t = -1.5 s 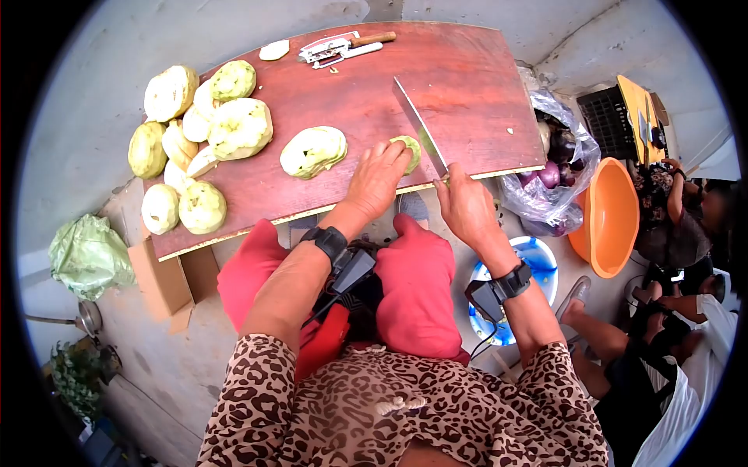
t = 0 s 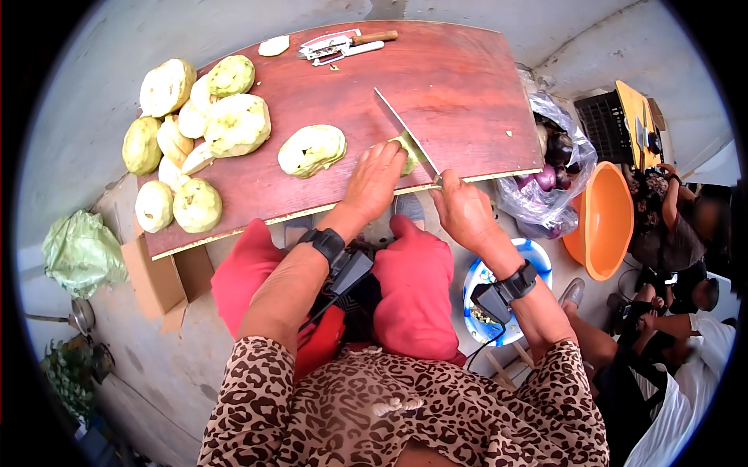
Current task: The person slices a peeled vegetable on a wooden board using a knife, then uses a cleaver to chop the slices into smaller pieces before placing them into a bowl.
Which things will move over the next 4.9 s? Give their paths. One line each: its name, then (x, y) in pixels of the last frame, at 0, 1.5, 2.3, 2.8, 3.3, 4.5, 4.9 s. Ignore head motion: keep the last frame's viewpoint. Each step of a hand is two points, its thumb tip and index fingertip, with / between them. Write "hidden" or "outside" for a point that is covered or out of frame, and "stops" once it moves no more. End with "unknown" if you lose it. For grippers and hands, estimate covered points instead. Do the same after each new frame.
cleaver with green handle: (408, 137) (406, 147) (396, 138) (399, 148) (397, 154) (392, 156) (380, 142)
left hand: (390, 172)/(405, 152) (390, 175)/(399, 159) (388, 178)/(399, 157) (384, 178)/(393, 160) (384, 177)/(392, 160) (378, 179)/(386, 165) (379, 181)/(388, 167)
right hand: (435, 192)/(448, 186) (432, 206)/(445, 198) (416, 192)/(429, 187) (423, 208)/(438, 200) (421, 209)/(436, 201) (418, 212)/(431, 205) (400, 194)/(413, 189)

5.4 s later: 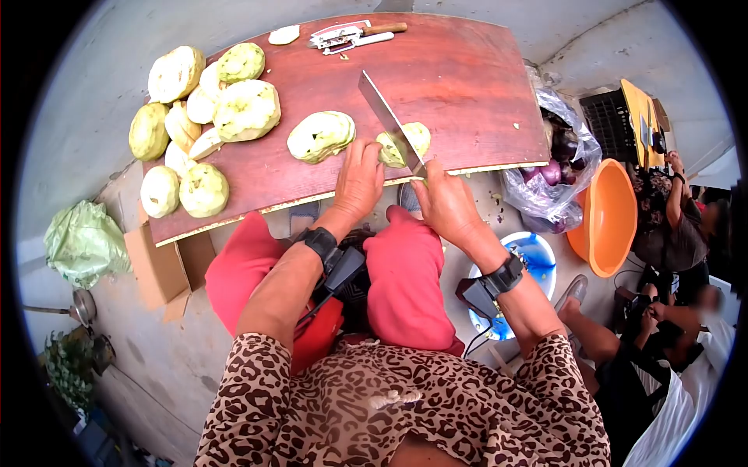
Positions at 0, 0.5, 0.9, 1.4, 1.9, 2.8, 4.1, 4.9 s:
cleaver with green handle: (393, 124) (391, 142) (386, 142) (392, 126) (476, 144) (438, 127) stops
left hand: (380, 167)/(381, 148) (384, 167)/(385, 150) (383, 167)/(386, 151) (377, 169)/(384, 140) (401, 143)/(439, 144) (412, 164)/(414, 97) (391, 108)/(395, 104) (421, 162)/(407, 107)
right hand: (415, 184)/(430, 178) (416, 196)/(429, 191) (410, 193)/(423, 188) (414, 185)/(425, 174) (476, 199)/(483, 195) (449, 178)/(461, 176) (446, 181)/(458, 177) (444, 180)/(455, 177)

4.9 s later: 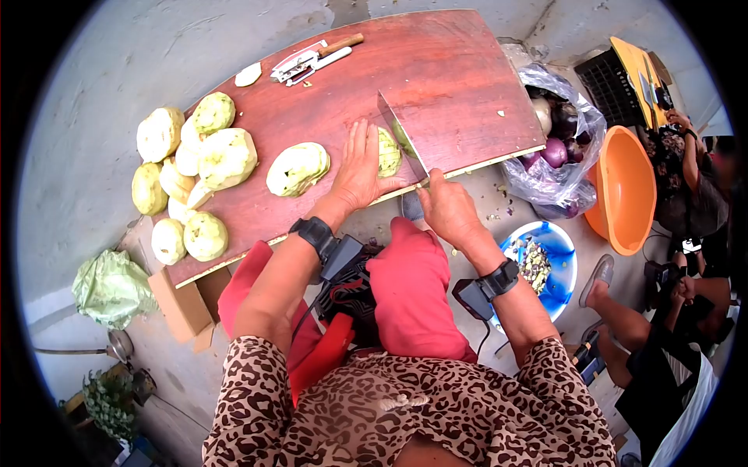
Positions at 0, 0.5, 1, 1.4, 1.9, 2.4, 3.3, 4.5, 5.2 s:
cleaver with green handle: (403, 139) (401, 138) (394, 141) (394, 143) (401, 135) (388, 151) (384, 141) (379, 152) (373, 147)
left hand: (399, 176)/(372, 124) (398, 174)/(368, 123) (395, 169)/(361, 124) (386, 183)/(359, 130) (388, 173)/(351, 122) (387, 173)/(363, 129) (387, 172)/(367, 131) (381, 174)/(359, 132) (380, 174)/(361, 132)
right hand: (422, 192)/(434, 186) (418, 190)/(432, 184) (409, 192)/(423, 185) (407, 196)/(420, 189) (416, 190)/(429, 186) (412, 210)/(425, 204) (405, 189)/(414, 185) (401, 211)/(417, 203) (395, 195)/(408, 193)

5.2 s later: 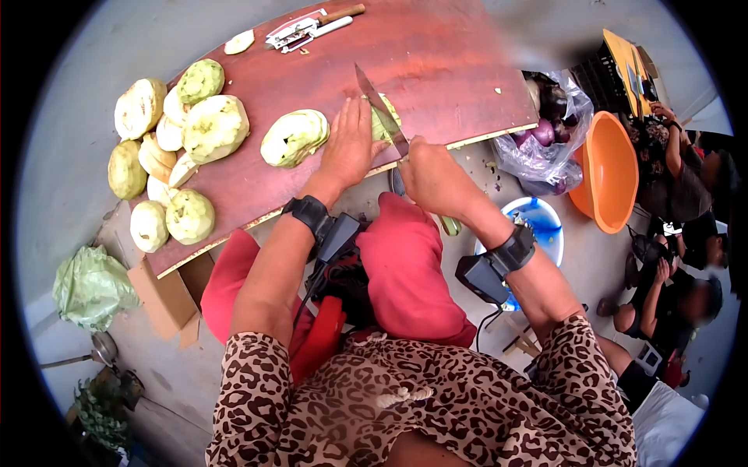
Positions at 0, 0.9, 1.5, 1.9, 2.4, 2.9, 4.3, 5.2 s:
cleaver with green handle: (383, 112) (381, 100) (377, 116) (376, 116) (376, 115) (373, 112) (387, 97) (390, 100)
left hand: (382, 143)/(365, 99) (376, 146)/(353, 104) (373, 148)/(356, 108) (371, 147)/(359, 108) (371, 147)/(359, 108) (370, 146)/(360, 108) (350, 159)/(349, 137) (331, 74)/(385, 83)
right hand: (406, 163)/(419, 161) (400, 162)/(416, 157) (400, 173)/(414, 169) (396, 169)/(408, 165) (393, 169)/(406, 165) (390, 161)/(403, 160) (405, 160)/(419, 151) (425, 141)/(420, 152)

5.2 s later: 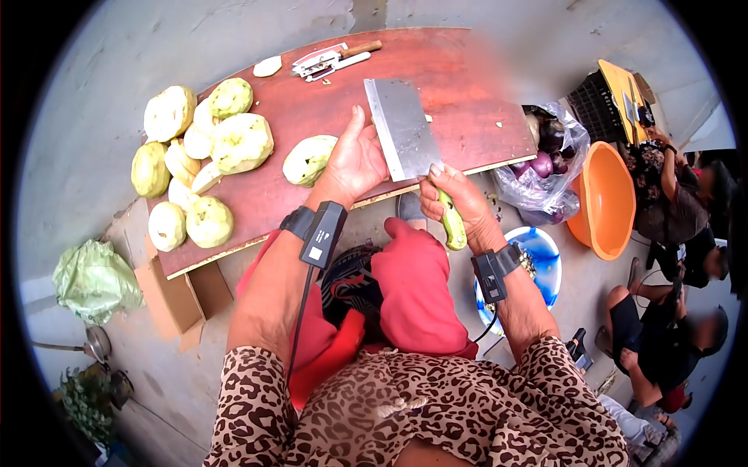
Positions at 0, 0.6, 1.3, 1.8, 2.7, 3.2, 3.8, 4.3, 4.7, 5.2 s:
cleaver with green handle: (403, 131) (426, 138) (457, 150) (430, 150) (409, 151) (403, 146) (506, 173) (565, 212) (564, 213) (569, 215)
small stack of cut peeled eggplant: (391, 155) (391, 155) (391, 155) (397, 149) (399, 143) (396, 138) (511, 163) (570, 204) (573, 209) (577, 212)
left hand: (354, 105)/(398, 116) (375, 111)/(382, 124) (385, 177)/(373, 138) (381, 181)/(384, 110) (390, 175)/(376, 113) (394, 170)/(371, 118) (490, 190)/(488, 134) (549, 222)/(558, 180) (556, 224)/(568, 189) (561, 223)/(572, 194)
right hand: (432, 167)/(427, 177) (446, 170)/(442, 179) (455, 188)/(460, 183) (441, 191)/(443, 177) (414, 192)/(418, 183) (409, 187)/(412, 178) (500, 214)/(500, 209) (552, 241)/(551, 239) (551, 239)/(550, 238) (558, 237)/(557, 237)

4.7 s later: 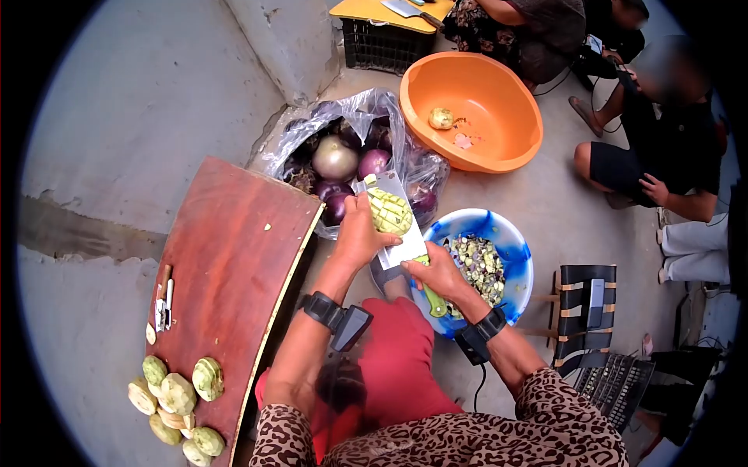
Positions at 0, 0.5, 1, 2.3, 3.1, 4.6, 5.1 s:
cleaver with green handle: (392, 221) (416, 201) (393, 213) (381, 232) (403, 194) (283, 251) (250, 269)
small stack of cut peeled eggplant: (389, 211) (414, 193) (391, 206) (377, 224) (399, 181) (467, 132) (467, 132)
small pale eggplant scrap: hidden hidden hidden (349, 222) (331, 235) (318, 299) (237, 349)
left hand: (395, 242)/(367, 196) (415, 221)/(397, 179) (399, 233)/(373, 194) (359, 219)/(353, 210) (321, 231)/(323, 223) (318, 299)/(309, 292) (245, 345)/(240, 336)
right hand: (404, 264)/(407, 259) (424, 239)/(426, 238) (408, 251)/(407, 244) (402, 273)/(400, 266) (417, 233)/(420, 232) (318, 281)/(314, 269) (285, 285)/(286, 264)

